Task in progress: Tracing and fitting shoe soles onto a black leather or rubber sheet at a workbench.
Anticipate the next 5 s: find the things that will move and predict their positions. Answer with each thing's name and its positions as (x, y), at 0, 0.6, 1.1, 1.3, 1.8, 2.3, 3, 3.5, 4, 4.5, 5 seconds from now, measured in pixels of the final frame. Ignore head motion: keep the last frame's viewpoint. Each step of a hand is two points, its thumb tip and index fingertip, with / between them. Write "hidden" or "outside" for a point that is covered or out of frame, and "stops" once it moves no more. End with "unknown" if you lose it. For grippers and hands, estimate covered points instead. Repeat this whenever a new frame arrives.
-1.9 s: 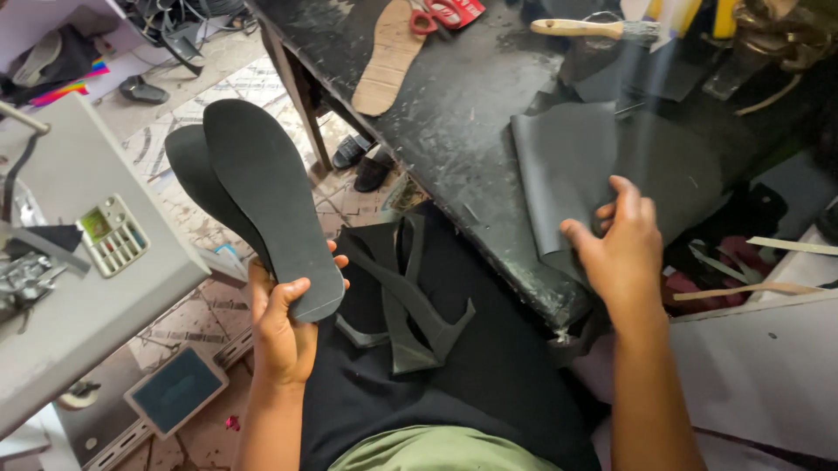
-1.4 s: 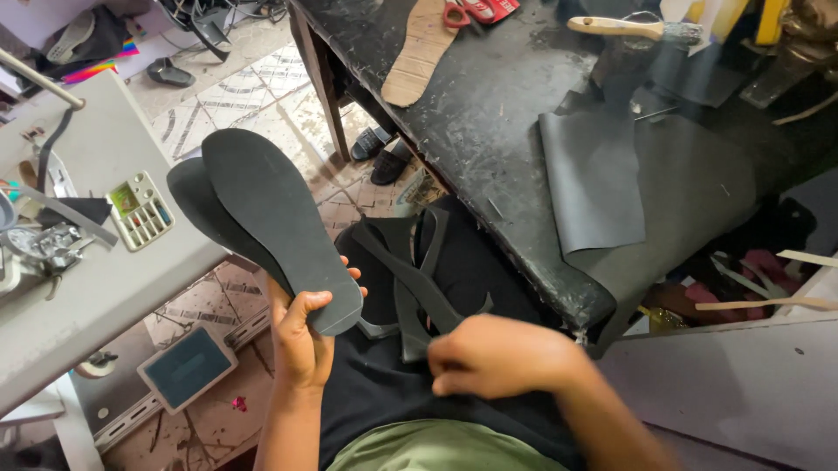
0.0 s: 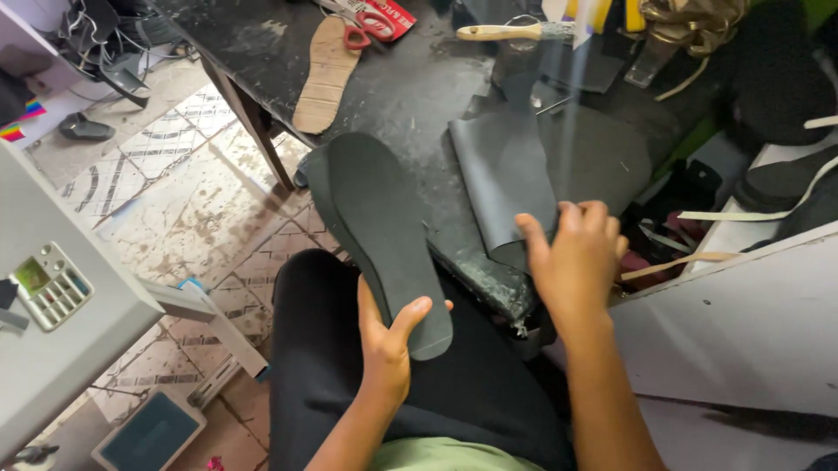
black shoe sole: (389, 239) (323, 243) (321, 244) (326, 242) (408, 172) (427, 151) (423, 153) (422, 154) (420, 159) (229, 213) (89, 302)
black shoe sole: (334, 222) (262, 231) (259, 236) (268, 235) (358, 164) (383, 148) (380, 149) (379, 150) (380, 153) (182, 220) (18, 324)
black leather sheet: (550, 183) (521, 188) (492, 206) (495, 229) (507, 229) (507, 229) (507, 229) (507, 229) (521, 233) (454, 252) (442, 203)
thin silver marking pen: (553, 105) (553, 105) (553, 105) (553, 105) (553, 105) (502, 139) (565, 127) (610, 118) hidden hidden hidden
left hand: (423, 301)/(398, 258) (382, 304)/(337, 261) (380, 306)/(331, 260) (380, 300)/(348, 262) (442, 242)/(419, 194) (456, 212)/(433, 176) (455, 212)/(433, 174) (453, 211)/(430, 175) (449, 220)/(432, 181) (293, 257)/(251, 226) (184, 342)/(111, 317)
right hand: (527, 213)/(564, 200) (417, 220)/(417, 204) (395, 285)/(376, 243) (464, 166)/(459, 150) (522, 143)/(502, 127) (517, 134)/(511, 127) (555, 91)/(553, 96) (660, 104)/(591, 93) (629, 209)/(632, 209) (441, 174)/(455, 191) (421, 90)/(438, 86)

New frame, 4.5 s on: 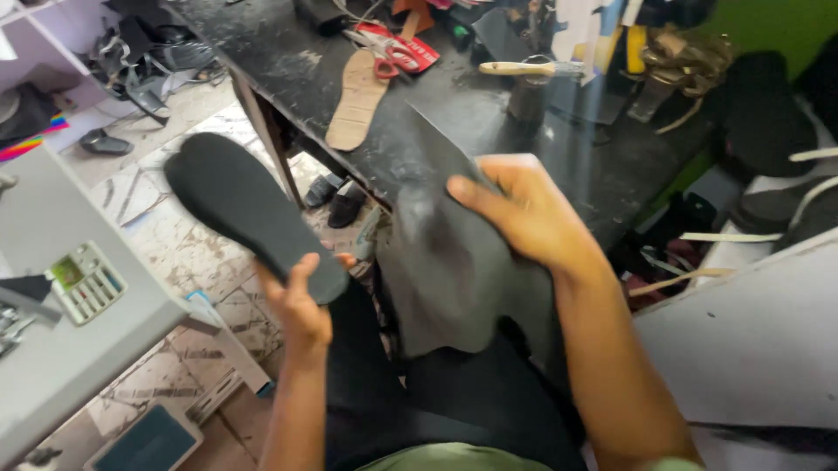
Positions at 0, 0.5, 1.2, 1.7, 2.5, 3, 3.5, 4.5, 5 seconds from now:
black shoe sole: (258, 213) (125, 286) (299, 219) (380, 228) (316, 90) (359, 130) (360, 126) (438, 66) (434, 89)
black shoe sole: (216, 217) (62, 301) (250, 213) (346, 216) (268, 83) (324, 124) (323, 120) (420, 63) (424, 78)
black leather sheet: (465, 255) (454, 212) (521, 226) (522, 223) (552, 196) (451, 255) (451, 255) (537, 229) (517, 204)
thin silver marking pen: hidden hidden hidden hidden hidden (532, 228) (515, 238) (669, 231) (681, 134)
left hand: (313, 257)/(275, 227) (206, 330)/(142, 303) (343, 288)/(322, 249) (391, 261)/(391, 237) (339, 157)/(312, 122) (365, 179)/(330, 160) (368, 177)/(343, 151) (412, 120)/(402, 95) (405, 137)/(394, 117)
right hand: (456, 185)/(467, 202) (442, 113)/(457, 110) (586, 146)/(609, 150) (606, 160)/(596, 159) (677, 122)/(646, 149) (481, 311)/(481, 265) (479, 313)/(481, 281) (610, 287)/(626, 289) (601, 153)/(617, 154)

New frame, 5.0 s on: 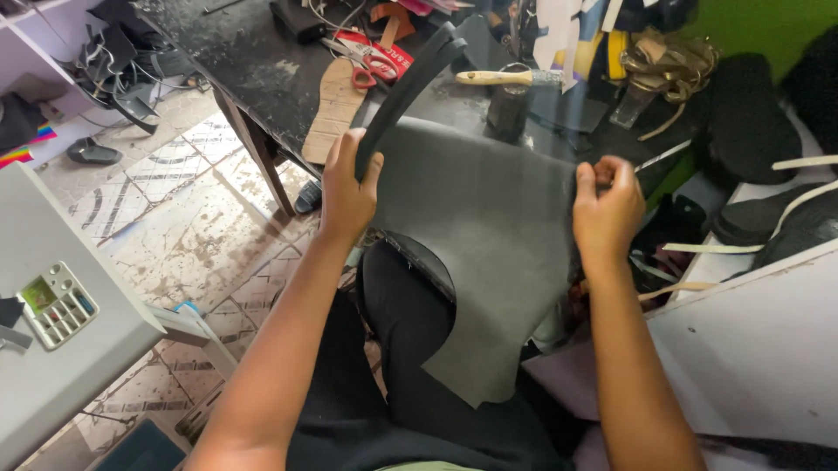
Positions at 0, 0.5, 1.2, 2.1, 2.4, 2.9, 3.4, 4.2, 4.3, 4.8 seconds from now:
black shoe sole: (407, 102) (357, 104) (279, 121) (306, 195) (363, 214) (414, 244) (463, 231) (525, 210) (572, 212) (573, 211)
black shoe sole: (395, 92) (334, 102) (249, 129) (265, 189) (312, 198) (370, 234) (377, 254) (381, 187) (412, 177) (436, 173)
black leather sheet: (491, 229) (482, 200) (459, 210) (462, 234) (473, 247) stops
thin silver marking pen: (659, 158) (589, 168) (500, 179) (534, 206) (542, 214) (457, 268) (512, 255) (575, 240) (619, 242) (613, 235)
left hand: (379, 153)/(367, 132) (342, 165)/(326, 147) (302, 191)/(279, 177) (303, 266)/(291, 240) (306, 270)/(353, 251) (391, 300)/(414, 272) (361, 290)/(402, 279) (357, 252)/(373, 225) (389, 230)/(377, 192) (409, 201)/(407, 166)
right hand: (583, 164)/(600, 165) (594, 155)/(626, 133) (481, 223)/(489, 191) (522, 245)/(522, 211) (519, 254)/(516, 227) (398, 338)/(444, 269) (444, 315)/(488, 261) (503, 292)/(544, 244) (544, 276)/(577, 240) (565, 269)/(582, 240)

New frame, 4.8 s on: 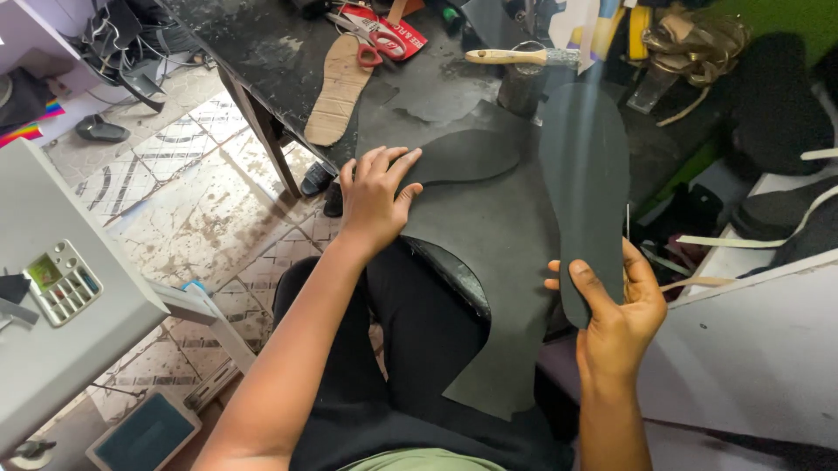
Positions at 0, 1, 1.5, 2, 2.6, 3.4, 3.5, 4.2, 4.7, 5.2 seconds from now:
black shoe sole: (587, 199) (482, 243) (456, 226) (456, 225) (580, 133) (546, 136) (524, 138) (476, 194) (568, 143) (510, 94)
black shoe sole: (445, 158) (437, 168) (432, 165) (427, 164) (426, 145) (470, 142) (465, 142) (479, 138) (469, 138) (399, 111)
thin silver marking pen: (627, 225) (531, 191) (497, 176) (498, 178) (529, 166) (577, 146) (567, 147) (532, 158) (654, 153) (545, 124)
left hand: (417, 187)/(416, 150) (393, 211)/(382, 155) (391, 209)/(380, 156) (391, 208)/(376, 156) (363, 165)/(317, 121) (415, 157)/(404, 106) (414, 159)/(402, 102) (414, 162)/(416, 119) (441, 183)/(433, 167) (422, 174)/(405, 138)
right hand: (575, 259)/(595, 230) (519, 266)/(524, 207) (493, 250)/(488, 190) (491, 248)/(492, 193) (603, 186)/(589, 161) (578, 185)/(576, 164) (566, 188)/(568, 163) (502, 222)/(516, 182) (613, 187)/(615, 187) (531, 147)/(534, 140)

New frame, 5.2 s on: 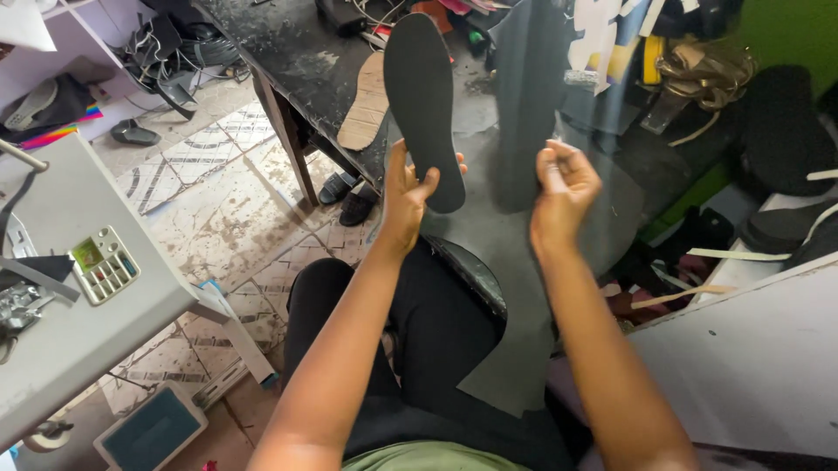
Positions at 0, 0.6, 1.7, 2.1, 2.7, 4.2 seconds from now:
black shoe sole: (526, 102) (515, 106) (450, 204) (445, 261) (444, 256) (433, 269)
black shoe sole: (424, 111) (453, 106) (422, 244) (400, 245) (388, 226) (384, 256)
thin silver marking pen: (558, 131) (543, 134) (505, 216) (498, 269) (506, 259) (491, 278)
left hand: (442, 171)/(428, 137) (444, 149)/(453, 128) (375, 155)/(451, 119) (439, 236)/(414, 138) (426, 244)/(406, 159) (307, 212)/(418, 156)
right hand: (544, 151)/(547, 146) (530, 154)/(531, 148) (495, 252)/(488, 234) (484, 311)/(480, 294) (453, 327)/(480, 279) (437, 335)/(480, 277)

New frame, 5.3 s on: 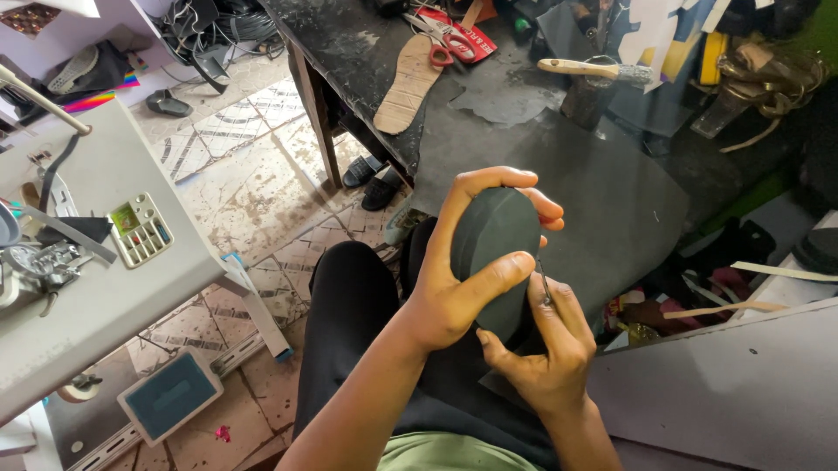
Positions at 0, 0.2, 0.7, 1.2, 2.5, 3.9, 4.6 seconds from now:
black shoe sole: (504, 255) (503, 255) (483, 283) (485, 282) (433, 265) (449, 247) (434, 239)
black shoe sole: (462, 242) (461, 243) hidden hidden (462, 257) (441, 274) (430, 268)
thin silver marking pen: (542, 277) (543, 279) (571, 258) (549, 250) (581, 320) (581, 307) (588, 283)
left hand: (518, 262)/(526, 178) (513, 263)/(523, 190) (461, 253)/(496, 177) (464, 245)/(497, 171) (350, 201)/(361, 134) (363, 195)/(366, 169) (346, 196)/(334, 165)
right hand: (480, 325)/(531, 272) (479, 326)/(529, 272) (616, 297)/(553, 284) (564, 293)/(530, 279) (613, 312)/(515, 308) (510, 317)/(528, 261) (555, 279)/(528, 235)

